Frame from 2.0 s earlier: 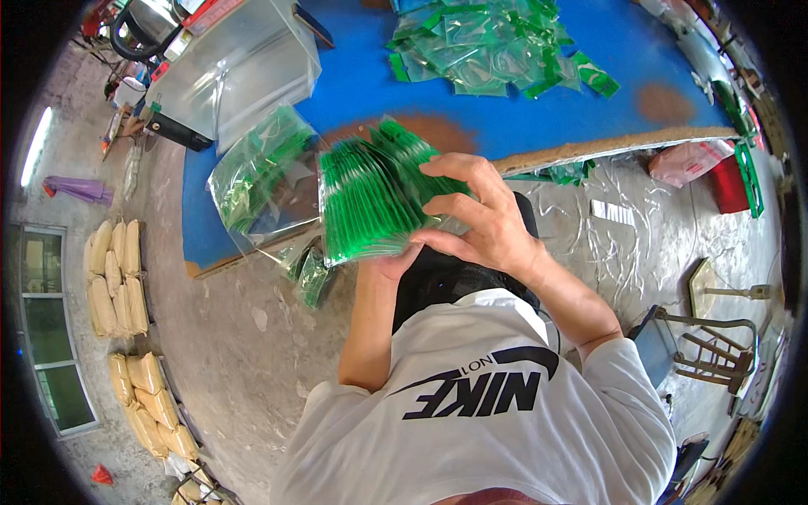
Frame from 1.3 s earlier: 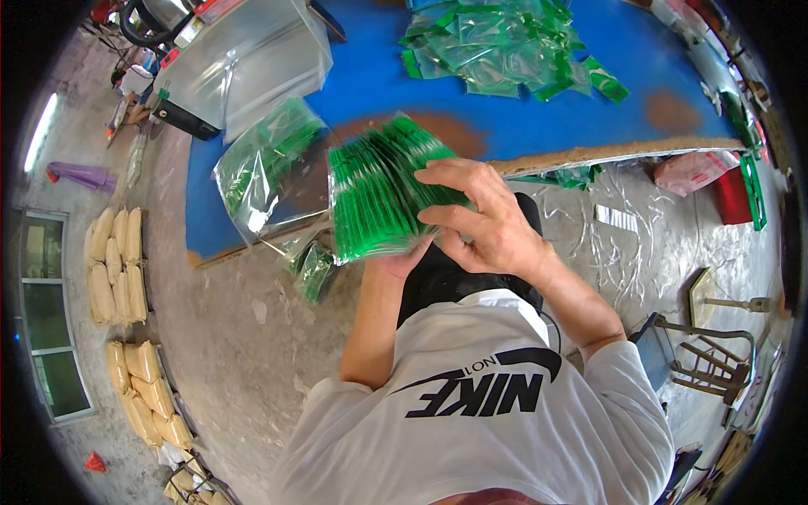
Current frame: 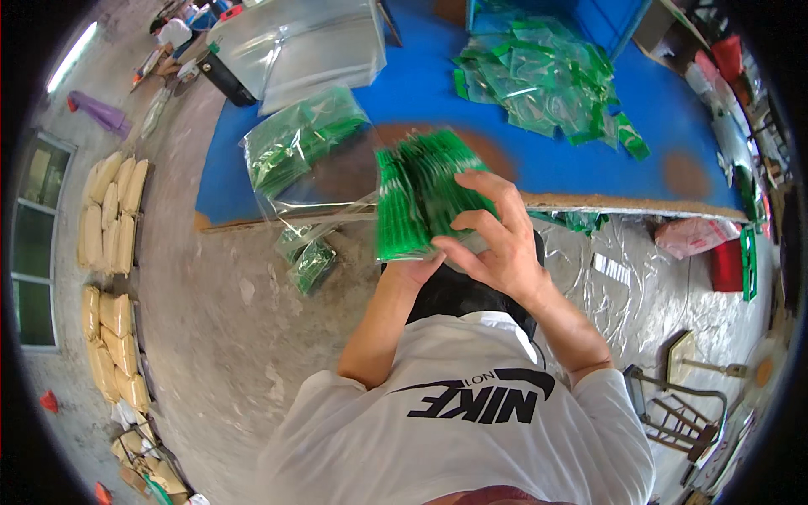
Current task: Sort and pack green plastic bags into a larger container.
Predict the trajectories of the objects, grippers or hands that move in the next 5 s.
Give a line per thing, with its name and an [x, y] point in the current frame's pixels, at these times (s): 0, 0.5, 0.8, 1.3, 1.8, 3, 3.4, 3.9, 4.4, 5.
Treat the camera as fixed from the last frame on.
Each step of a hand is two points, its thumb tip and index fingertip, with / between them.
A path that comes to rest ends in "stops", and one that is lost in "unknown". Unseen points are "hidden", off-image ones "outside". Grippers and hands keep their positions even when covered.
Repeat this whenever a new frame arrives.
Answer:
thick stack of green plastic bags: [427, 193] [429, 189] [433, 188] [435, 189] [436, 174] [467, 147] [464, 144] [461, 160] [504, 197] [461, 192]
left hand: [409, 194]/[438, 177] [410, 193]/[434, 175] [426, 198]/[443, 175] [418, 196]/[440, 174] [399, 196]/[435, 165] [473, 170]/[436, 113] [472, 175]/[431, 115] [460, 193]/[459, 152] [486, 248]/[467, 168] [444, 215]/[406, 169]
right hand: [446, 239]/[463, 223] [456, 237]/[435, 227] [432, 255]/[453, 223] [436, 250]/[459, 225] [432, 231]/[426, 223] [466, 180]/[479, 127] [468, 189]/[477, 133] [516, 160]/[491, 153] [514, 215]/[482, 217] [467, 218]/[503, 153]

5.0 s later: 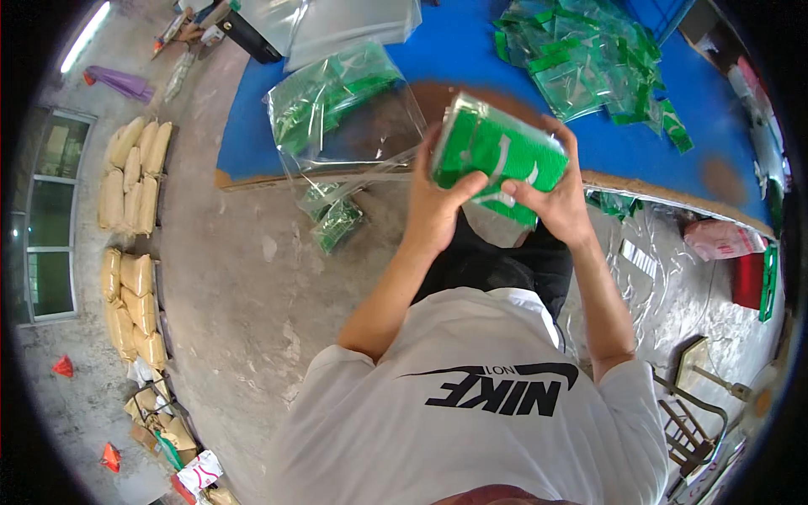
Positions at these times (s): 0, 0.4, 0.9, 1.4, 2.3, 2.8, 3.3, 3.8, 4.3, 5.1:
thick stack of green plastic bags: [500, 157] [500, 101] [391, 111] [388, 110] [430, 107] [434, 117] hidden hidden hidden hidden
large clear packing bag with green contents: [343, 111] [345, 101] [350, 111] [380, 123] [436, 119] [433, 122] [447, 112] stops
left hand: [481, 179]/[442, 127] [328, 131]/[325, 121] [377, 103]/[369, 105] [309, 101]/[321, 100] [398, 131]/[382, 79] [366, 135]/[373, 101] [412, 135]/[381, 99] [406, 122]/[390, 97] [419, 115]/[405, 77] [418, 89]/[398, 64]
right hand: [505, 185]/[546, 120] [496, 132]/[545, 81] [376, 102]/[397, 100] [391, 92]/[419, 87] [429, 111]/[468, 76] [457, 132]/[462, 111] [489, 121]/[493, 109] [465, 128]/[473, 117] [458, 101]/[460, 115] [473, 110]/[471, 121]

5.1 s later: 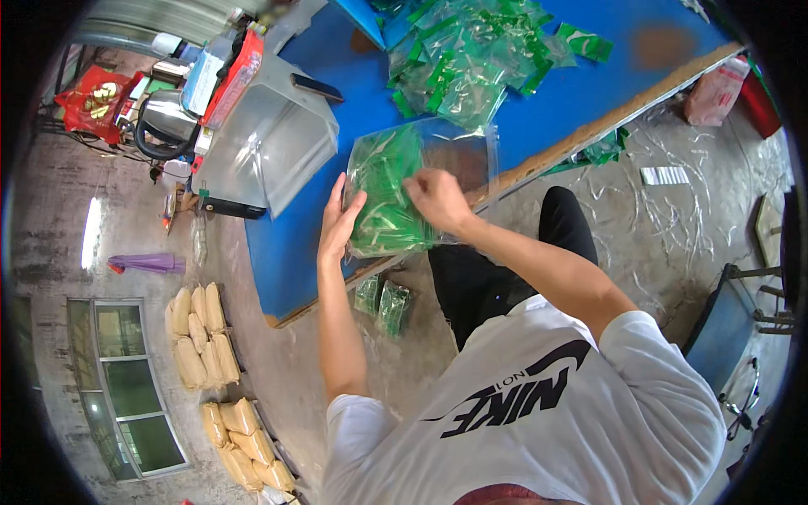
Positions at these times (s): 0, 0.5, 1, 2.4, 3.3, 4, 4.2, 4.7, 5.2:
left hand: [361, 191]/[341, 175] [386, 209]/[357, 171] [394, 214]/[365, 169] [432, 281]/[421, 283] [429, 292]/[424, 297] [349, 187]/[320, 188] [356, 195]/[329, 186] [426, 195]/[425, 157] [382, 279]/[382, 266]
right hand: [407, 181]/[415, 187] [408, 186]/[411, 198] [427, 132]/[426, 144] [408, 253]/[387, 243] [425, 240]/[416, 227] [445, 306]/[446, 299] [620, 212]/[616, 209] [638, 184]/[630, 182] [512, 183]/[492, 176]

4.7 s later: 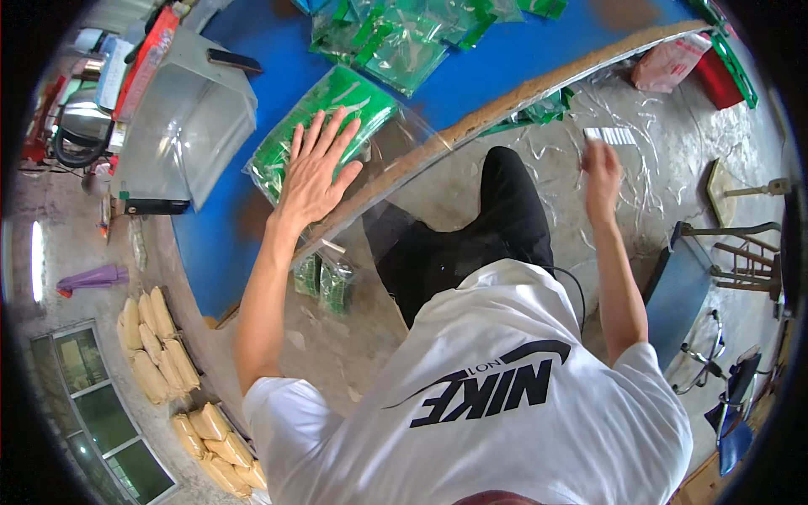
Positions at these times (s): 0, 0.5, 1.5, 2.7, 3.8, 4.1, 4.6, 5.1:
large clear packing bag with green contents: [335, 139] [329, 149] [335, 149] [279, 143] [304, 166] [328, 177] [327, 182] [342, 189]
left hand: [358, 162]/[355, 119] [316, 259]/[315, 245] [326, 251]/[325, 248] [164, 207]/[169, 203] [219, 229]/[233, 225] [255, 234]/[265, 236] [271, 180]/[233, 179] [318, 253]/[305, 249]
right hand: [592, 145]/[583, 143] [454, 142]/[432, 135] [454, 144]/[441, 136] outside/[313, 3] [351, 83]/[360, 101] [389, 121]/[391, 135] [286, 151]/[296, 119] [345, 124]/[385, 81]

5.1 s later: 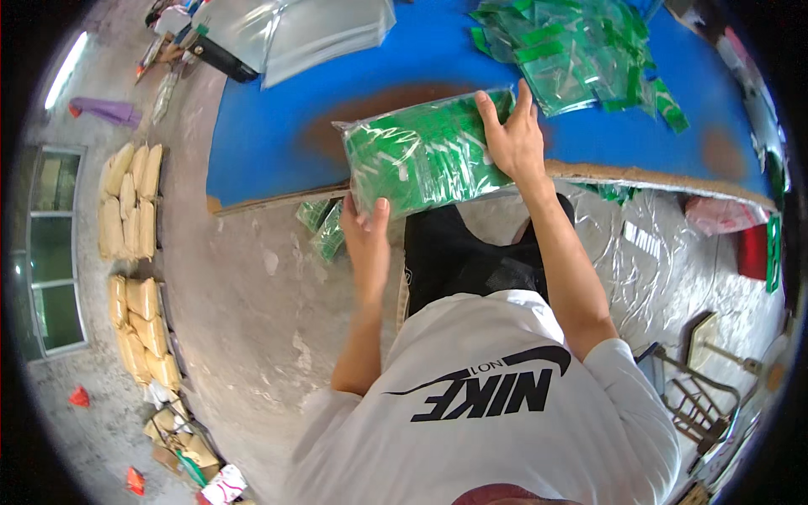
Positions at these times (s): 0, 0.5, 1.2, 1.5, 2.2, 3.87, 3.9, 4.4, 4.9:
large clear packing bag with green contents: [429, 151] [421, 232] [346, 236] stops
loose bunch of green-edged clear bags: hidden hidden hidden hidden [438, 173] [412, 178] [409, 181] [427, 186] [434, 183]
left hand: [377, 198]/[356, 186] [352, 234]/[376, 218] [349, 230]/[375, 232] [413, 224]/[432, 225] [445, 189]/[448, 181] [423, 202]/[418, 183] [418, 202]/[414, 184] [430, 209]/[430, 192] [429, 212]/[425, 188]
right hand: [477, 99]/[524, 85] [428, 184]/[445, 184] [419, 364]/[433, 363] [551, 66]/[564, 23] [471, 214]/[470, 175] [479, 145]/[488, 111] [480, 145]/[490, 112] [488, 178]/[496, 155] [478, 163]/[486, 175]

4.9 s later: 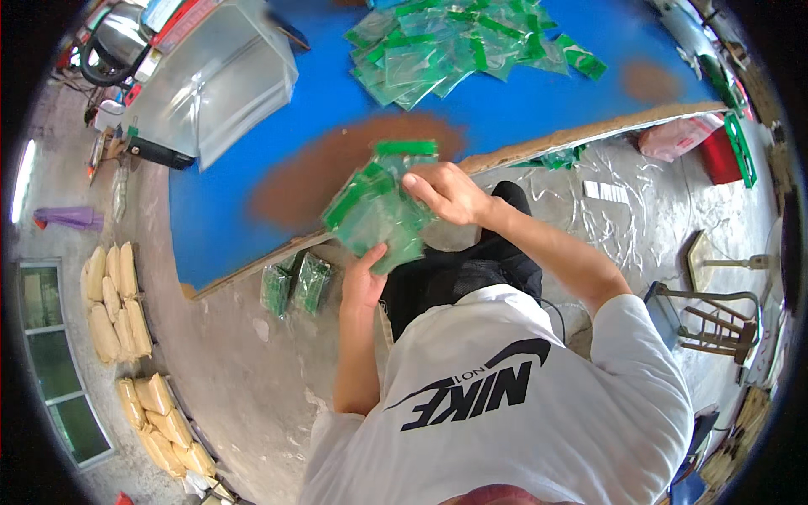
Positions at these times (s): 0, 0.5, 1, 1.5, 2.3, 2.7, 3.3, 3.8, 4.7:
loose bunch of green-edged clear bags: [376, 217] [360, 219] [355, 218] [350, 229] [346, 233] [346, 235] [351, 242] [354, 233] [369, 222]
left hand: [380, 245]/[372, 223] [375, 246]/[371, 226] [361, 245]/[359, 227] [360, 254]/[357, 236] [355, 259]/[353, 240] [356, 260]/[360, 241] [349, 275]/[357, 248] [361, 264]/[359, 240] [373, 254]/[379, 230]
right hand: [406, 187]/[420, 194] [394, 196]/[386, 181] [379, 165]/[372, 146] [362, 111]/[371, 81] [387, 137]/[390, 105] [402, 137]/[404, 107] [395, 138]/[398, 105] [410, 162]/[411, 125] [429, 185]/[422, 151]

